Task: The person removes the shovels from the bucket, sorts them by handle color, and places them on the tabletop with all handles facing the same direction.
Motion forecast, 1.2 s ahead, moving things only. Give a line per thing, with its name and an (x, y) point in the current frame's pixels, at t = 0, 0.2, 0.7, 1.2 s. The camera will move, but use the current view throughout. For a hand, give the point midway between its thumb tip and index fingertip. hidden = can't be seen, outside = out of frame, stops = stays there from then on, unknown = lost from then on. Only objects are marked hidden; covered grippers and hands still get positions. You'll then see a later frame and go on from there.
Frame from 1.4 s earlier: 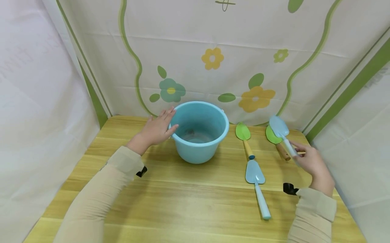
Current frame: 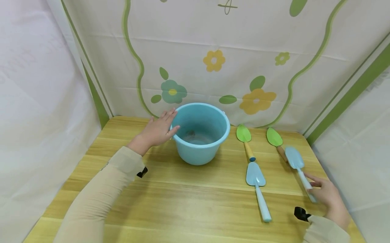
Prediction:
light blue shovel with pale handle: (300, 171) (301, 174) (307, 181) hidden
right hand: (310, 182) (311, 186) (315, 194) unknown

